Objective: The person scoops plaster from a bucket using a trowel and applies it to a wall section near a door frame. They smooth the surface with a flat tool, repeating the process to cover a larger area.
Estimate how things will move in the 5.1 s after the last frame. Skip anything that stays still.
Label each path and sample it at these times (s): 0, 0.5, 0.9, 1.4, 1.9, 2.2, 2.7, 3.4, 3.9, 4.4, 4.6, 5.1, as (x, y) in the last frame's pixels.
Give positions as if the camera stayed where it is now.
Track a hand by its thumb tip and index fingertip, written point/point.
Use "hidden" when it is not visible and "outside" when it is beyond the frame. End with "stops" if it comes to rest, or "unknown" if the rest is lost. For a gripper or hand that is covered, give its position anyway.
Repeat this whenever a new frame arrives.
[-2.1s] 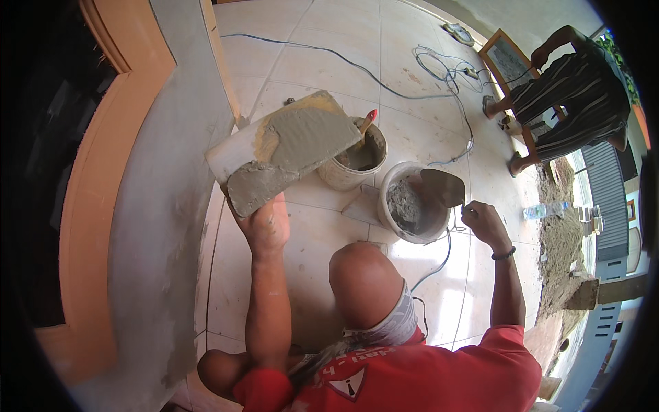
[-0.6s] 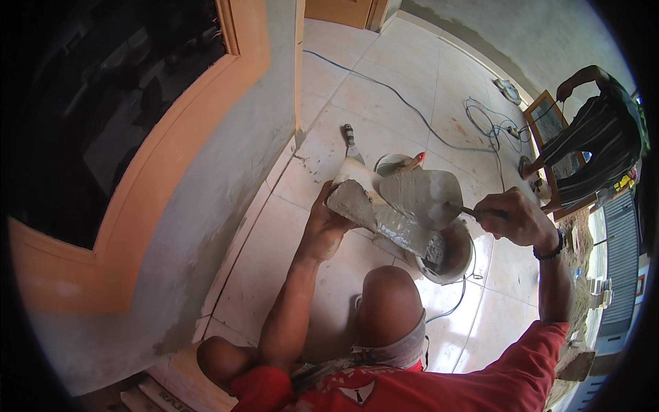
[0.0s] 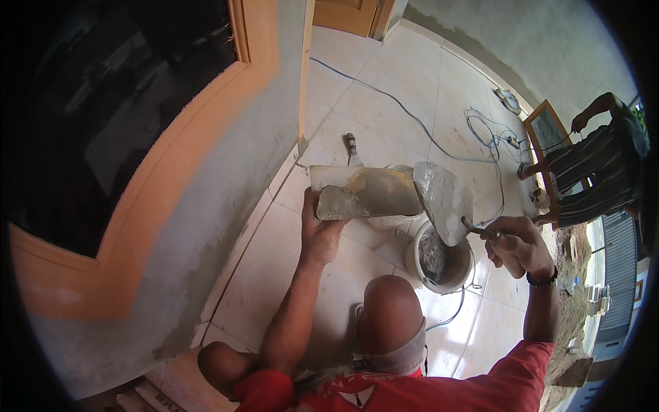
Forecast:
rectangular plastering float: (366, 193) (363, 181) (363, 178) (335, 173) (351, 191) (367, 203) (377, 227) (321, 182) (296, 167) (293, 164) (293, 159) (301, 158)
wooden-handled scoop trowel: (453, 209) (421, 215) (390, 222) (468, 237) (460, 254) (445, 254) (457, 260) stops
left hand: (350, 212)/(336, 188) (365, 211)/(335, 187) (368, 213)/(335, 194) (319, 200)/(299, 173) (331, 211)/(317, 180) (349, 221)/(341, 189) (358, 233)/(358, 195) (220, 253)/(224, 227) (189, 281)/(175, 272) stops
right hand: (498, 242)/(487, 243) (400, 249)/(416, 228) (386, 238)/(403, 227) (468, 272)/(472, 267) (471, 269)/(471, 268) (462, 262)/(463, 255) (396, 222)/(375, 212) (324, 186)/(319, 173) (303, 170)/(303, 161) (300, 166)/(303, 160) (294, 161)/(303, 156) (308, 160)/(312, 153)

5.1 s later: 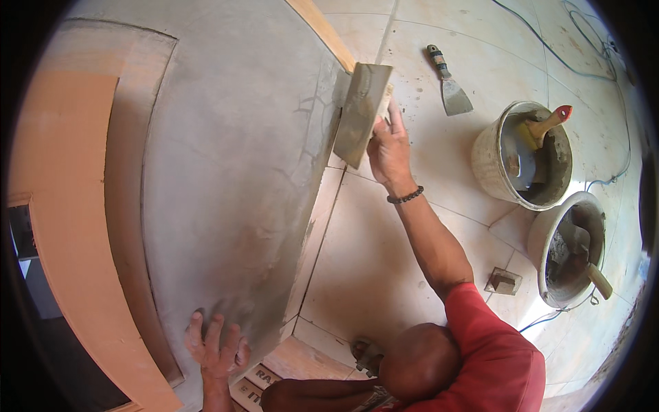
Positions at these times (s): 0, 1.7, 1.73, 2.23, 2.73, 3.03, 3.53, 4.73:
rectangular plastering float: (364, 111) (350, 130) (352, 127) (369, 127) (319, 144) (367, 113) (352, 98) (297, 172)
right hand: (374, 114)/(382, 95) (360, 134)/(373, 120) (356, 133)/(372, 118) (378, 128)/(384, 116) (329, 156)/(345, 121) (380, 112)/(384, 99) (360, 99)/(372, 82) (309, 183)/(327, 150)

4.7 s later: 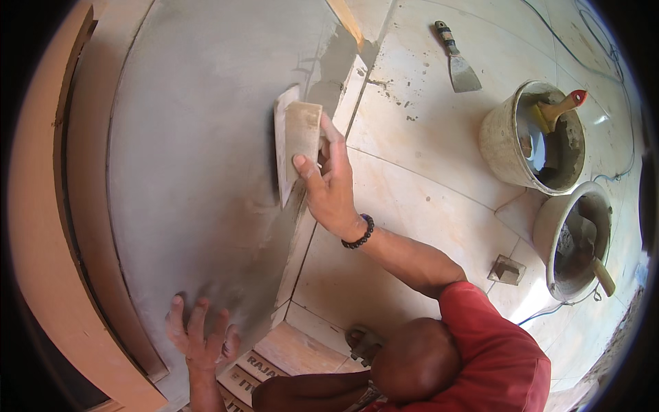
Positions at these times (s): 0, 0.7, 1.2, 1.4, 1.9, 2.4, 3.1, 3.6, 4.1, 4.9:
rectangular plastering float: (295, 139) (308, 131) (341, 152) (335, 152) (316, 172) (308, 151) (332, 184) (287, 213) (315, 164) (325, 206)
right hand: (308, 152)/(329, 117) (313, 151)/(334, 112) (354, 154)/(351, 136) (342, 158)/(353, 139) (320, 189)/(336, 151) (314, 166)/(332, 130) (342, 188)/(339, 171) (297, 231)/(305, 195) (317, 174)/(328, 146) (338, 210)/(329, 186)

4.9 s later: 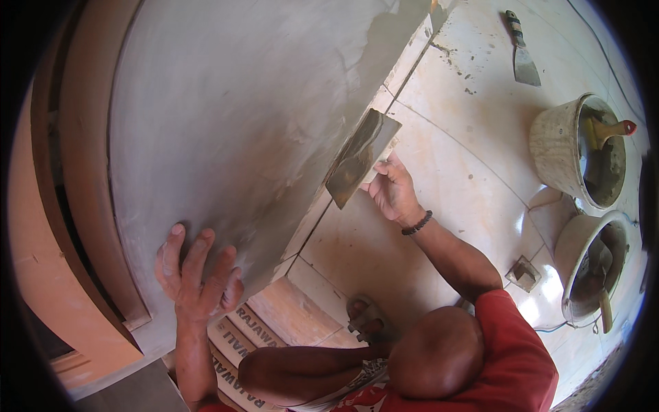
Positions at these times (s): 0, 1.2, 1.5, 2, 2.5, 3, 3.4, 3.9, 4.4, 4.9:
rectangular plastering float: (362, 157) (330, 137) (381, 138) (346, 101) (399, 82) (405, 95) (418, 61) (363, 39) (420, 40) (433, 61)
right hand: (377, 164)/(370, 137) (331, 159)/(340, 129) (396, 143)/(388, 121) (346, 116)/(356, 93) (407, 84)/(404, 73) (423, 98)/(412, 85) (438, 63)/(425, 48) (381, 49)/(387, 32) (428, 41)/(426, 32) (451, 64)/(438, 52)

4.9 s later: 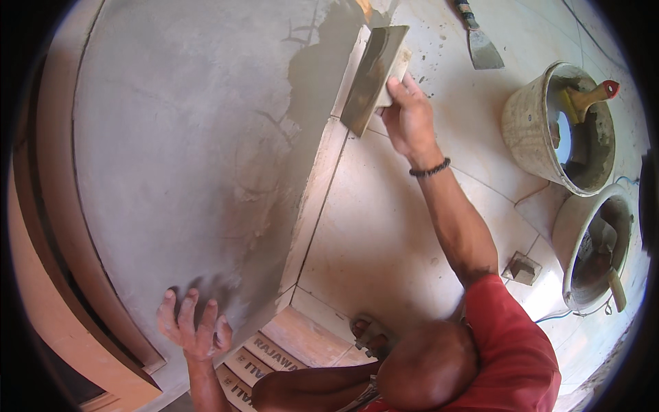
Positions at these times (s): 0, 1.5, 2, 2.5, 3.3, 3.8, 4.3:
rectangular plastering float: (375, 78) (398, 85) (377, 73) (369, 69) (299, 104) (336, 47) (371, 54)
right hand: (393, 76)/(380, 65) (415, 85)/(400, 73) (391, 71)/(378, 64) (385, 68)/(375, 57) (320, 110)/(333, 79) (339, 49)/(349, 28) (375, 53)/(378, 41)

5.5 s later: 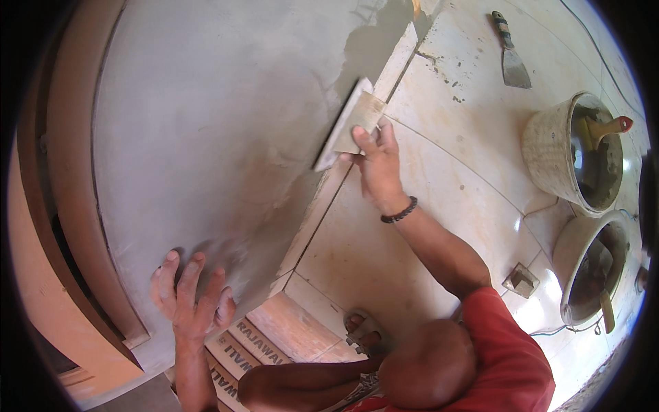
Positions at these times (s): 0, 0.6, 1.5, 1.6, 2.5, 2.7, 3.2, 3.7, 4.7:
rectangular plastering float: (350, 124) (369, 107) (295, 179) (329, 181) (513, 296) (505, 311) (497, 263) (492, 251) (484, 250)
wooden-handled scoop trowel: (603, 282) (603, 282) (603, 282) (603, 282) (603, 282) (603, 282) (600, 273) (605, 294) (589, 293)
left hand: (224, 289)/(211, 274) (224, 287)/(211, 272) (217, 283)/(216, 267) (218, 283)/(214, 267) (475, 238)/(495, 252) (490, 255)/(495, 266) (484, 246)/(491, 247) (477, 234)/(497, 237) (464, 235)/(482, 236)
right hand: (356, 127)/(362, 116) (376, 113)/(379, 98) (327, 191)/(324, 149) (355, 195)/(339, 157) (533, 277)/(516, 270) (534, 293)/(515, 286) (603, 298)/(609, 289) (609, 330)/(609, 325) (599, 319)/(597, 321)

